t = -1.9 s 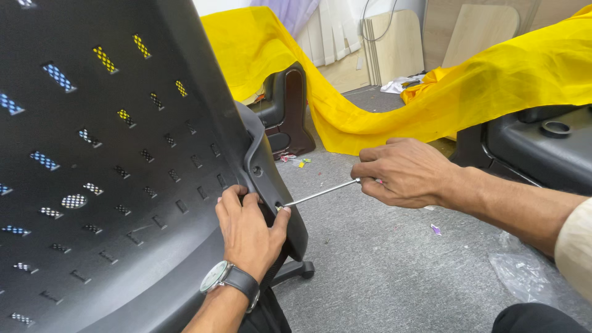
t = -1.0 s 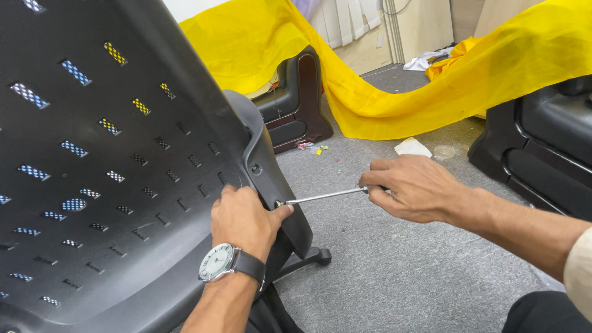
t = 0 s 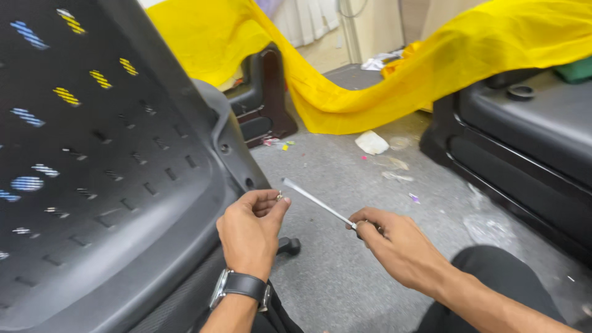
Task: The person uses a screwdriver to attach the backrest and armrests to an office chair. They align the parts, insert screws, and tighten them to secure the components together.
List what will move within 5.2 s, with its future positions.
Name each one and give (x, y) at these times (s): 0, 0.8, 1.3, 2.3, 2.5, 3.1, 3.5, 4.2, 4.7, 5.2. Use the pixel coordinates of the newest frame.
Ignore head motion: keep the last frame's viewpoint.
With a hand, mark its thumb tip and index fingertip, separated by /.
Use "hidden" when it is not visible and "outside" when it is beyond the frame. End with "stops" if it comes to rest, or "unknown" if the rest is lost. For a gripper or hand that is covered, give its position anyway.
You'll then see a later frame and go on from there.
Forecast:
black-handled screwdriver: (352, 225) outside outside (429, 236) (324, 172) (269, 137) (263, 139) (271, 147) (269, 141) (271, 114)
small silver screw: (279, 196) outside hidden hidden hidden hidden hidden hidden hidden hidden
black office chair with perforated backrest: (97, 168) (97, 168) (97, 168) (97, 168) (97, 168) (127, 155) (128, 151) (115, 163) (110, 173) (95, 167)
left hand: (286, 199)/(274, 195) outside outside (355, 206)/(346, 203) (230, 156)/(216, 151) (216, 135)/(219, 88) (218, 136)/(217, 96) (243, 143)/(246, 140) (236, 145)/(226, 143) (229, 140)/(214, 128)
right hand: (357, 224)/(352, 228) outside outside (409, 239)/(408, 248) (299, 186)/(307, 177) (243, 160)/(266, 143) (241, 160)/(265, 145) (244, 164)/(262, 147) (245, 158)/(256, 145) (251, 124)/(252, 115)

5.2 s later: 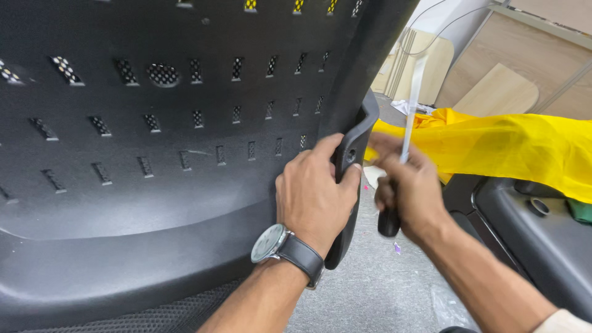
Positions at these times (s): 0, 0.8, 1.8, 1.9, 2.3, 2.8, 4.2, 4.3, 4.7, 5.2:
black-handled screwdriver: (404, 157) (388, 116) (419, 255) (409, 244) (402, 235) (402, 227) (406, 223) (409, 220) (412, 205) (414, 207)
small silver screw: (352, 154) (352, 154) (352, 154) (352, 154) (356, 150) (361, 153) (372, 153) (373, 154) (372, 152) hidden
black office chair with perforated backrest: (199, 116) (199, 113) (226, 104) (232, 104) (247, 105) stops
left hand: (357, 165)/(339, 138) (353, 162)/(345, 134) (337, 157)/(330, 133) (339, 158)/(335, 133) (341, 156)/(335, 135) (341, 158)/(341, 140) (341, 155)/(345, 137) (341, 153)/(345, 139) (340, 154)/(338, 137) (349, 141)/(343, 138)
right hand: (380, 156)/(373, 140) (375, 104)/(365, 96) (438, 266)/(410, 242) (427, 253)/(401, 237) (415, 231)/(384, 244) (420, 229)/(394, 241) (423, 222)/(396, 236) (422, 217)/(397, 229) (415, 202)/(391, 215) (417, 212)/(431, 243)

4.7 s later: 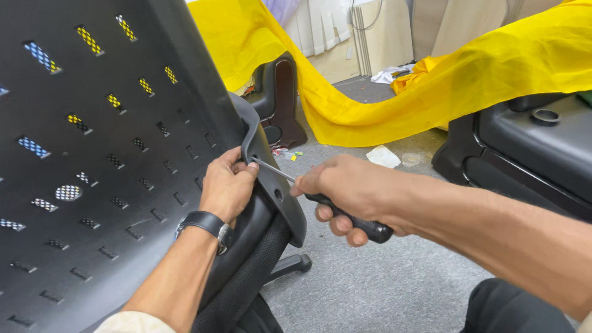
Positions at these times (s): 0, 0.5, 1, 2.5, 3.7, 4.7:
black-handled screwdriver: (303, 187) (306, 187) (316, 208) (326, 240) (327, 201) (317, 250)
small silver screw: (254, 159) hidden hidden (256, 180) (252, 217) (252, 217)
black office chair with perforated backrest: (125, 178) (122, 182) (129, 188) (132, 188) (116, 228) (126, 194)
left hand: (255, 166)/(252, 151) (257, 152)/(257, 150) (253, 164)/(249, 119) (243, 192)/(203, 133) (229, 225)/(195, 170) (244, 199)/(210, 135)
right hand: (299, 185)/(294, 202) (308, 191)/(336, 210) (314, 220)/(321, 238) (332, 247)/(332, 256) (311, 203)/(329, 213) (331, 243)/(305, 271)

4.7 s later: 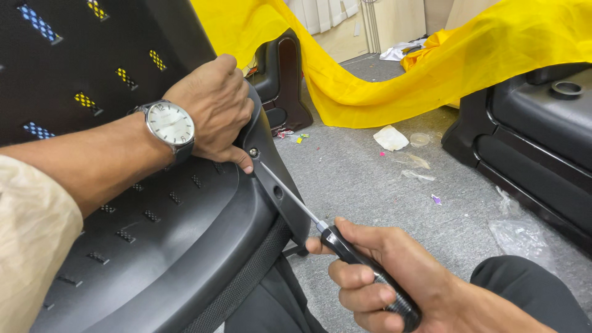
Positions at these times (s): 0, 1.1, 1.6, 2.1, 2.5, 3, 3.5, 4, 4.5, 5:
black-handled screwdriver: (323, 228) (313, 199) (319, 181) (318, 171) (309, 177) (310, 189) (289, 199) (291, 194) (323, 183) (320, 171)
small silver screw: (253, 153) (253, 147) (248, 144) (246, 144) (245, 142) (240, 148) (229, 149) (226, 146) (227, 159) (225, 167)
black office chair with perforated backrest: (120, 171) (125, 164) (124, 163) (123, 158) (123, 164) (131, 172) (117, 165) (103, 168) (99, 179) (106, 183)
left hand: (246, 176)/(208, 109) (246, 186)/(212, 106) (240, 186)/(203, 104) (238, 179)/(203, 105) (236, 169)/(201, 103) (238, 161)/(215, 122) (225, 163)/(193, 122) (219, 161)/(185, 121) (215, 176)/(171, 130) (214, 183)/(172, 133)
right hand: (338, 220)/(311, 249) (322, 186)/(305, 215) (317, 186)/(321, 187) (325, 178)/(325, 181) (316, 194)/(324, 192) (333, 182)/(309, 211) (298, 194)/(287, 215) (290, 197)/(294, 214) (328, 193)/(340, 193) (318, 175)/(340, 179)

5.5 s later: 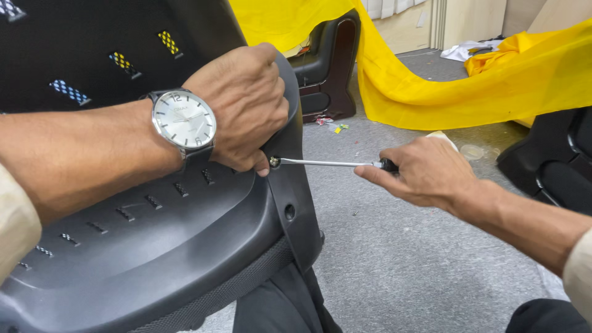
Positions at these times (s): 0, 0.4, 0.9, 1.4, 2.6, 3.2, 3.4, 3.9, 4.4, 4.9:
black-handled screwdriver: (376, 165) (359, 171) (373, 190) (355, 242) (321, 231) (326, 196) (325, 190) (322, 184) (352, 215) (329, 215)
small silver screw: (274, 161) (275, 166) (261, 168) (261, 168) (270, 146) (267, 144) (264, 142) (259, 141) (246, 140) (246, 140)
black office chair with perforated backrest: (139, 162) (132, 167) (120, 174) (128, 174) (128, 174) (128, 174) (128, 174) (128, 174) (128, 174) (109, 189)
left hand: (258, 177)/(224, 116) (259, 183)/(234, 109) (241, 186)/(216, 116) (265, 172)/(264, 173) (312, 171)/(266, 182) (296, 160)/(263, 172) (295, 155)/(261, 168) (293, 152)/(259, 177) (267, 150)/(253, 176) (251, 150)/(240, 155)
right hand: (363, 176)/(407, 186) (349, 176)/(380, 186) (370, 196)/(384, 196) (355, 242)/(353, 269) (327, 238)/(328, 271) (326, 200)/(342, 221) (325, 193)/(338, 208) (318, 184)/(329, 194) (346, 220)/(344, 226) (331, 214)/(326, 227)

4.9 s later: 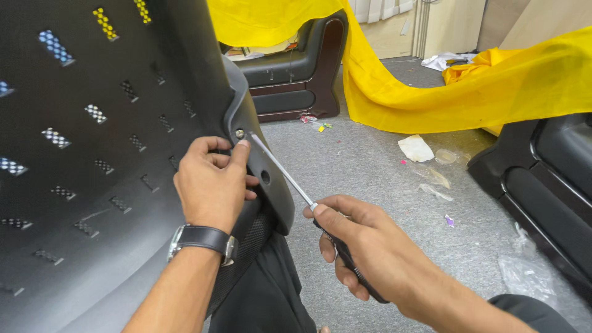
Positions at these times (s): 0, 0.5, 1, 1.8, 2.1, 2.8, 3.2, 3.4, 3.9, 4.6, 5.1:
black-handled screwdriver: (314, 207) (314, 217) (311, 208) (300, 212) (296, 208) (293, 199) (284, 187) (280, 184) (285, 192) (273, 185) (271, 188)
small silver screw: (240, 133) (240, 133) (240, 133) (240, 133) (240, 133) (237, 131) (229, 131) (232, 129) (228, 133) (222, 134) (215, 132)
black office chair with perforated backrest: (106, 162) (86, 167) stops
left hand: (244, 141)/(232, 146) (242, 140)/(233, 145) (240, 138)/(235, 145) (246, 129)/(256, 151) (255, 133)/(256, 149) (248, 131)/(252, 149) (239, 130)/(258, 156) (241, 129)/(259, 157) (242, 132)/(258, 152) (230, 130)/(251, 156) (227, 130)/(247, 152)
right hand: (316, 205)/(311, 219) (309, 223)/(314, 231) (310, 217)/(313, 216) (304, 227)/(302, 219) (296, 213)/(298, 204) (288, 200)/(283, 180) (288, 203)/(281, 170) (290, 206)/(287, 177) (281, 195)/(272, 173) (284, 204)/(281, 179) (271, 191)/(262, 181)

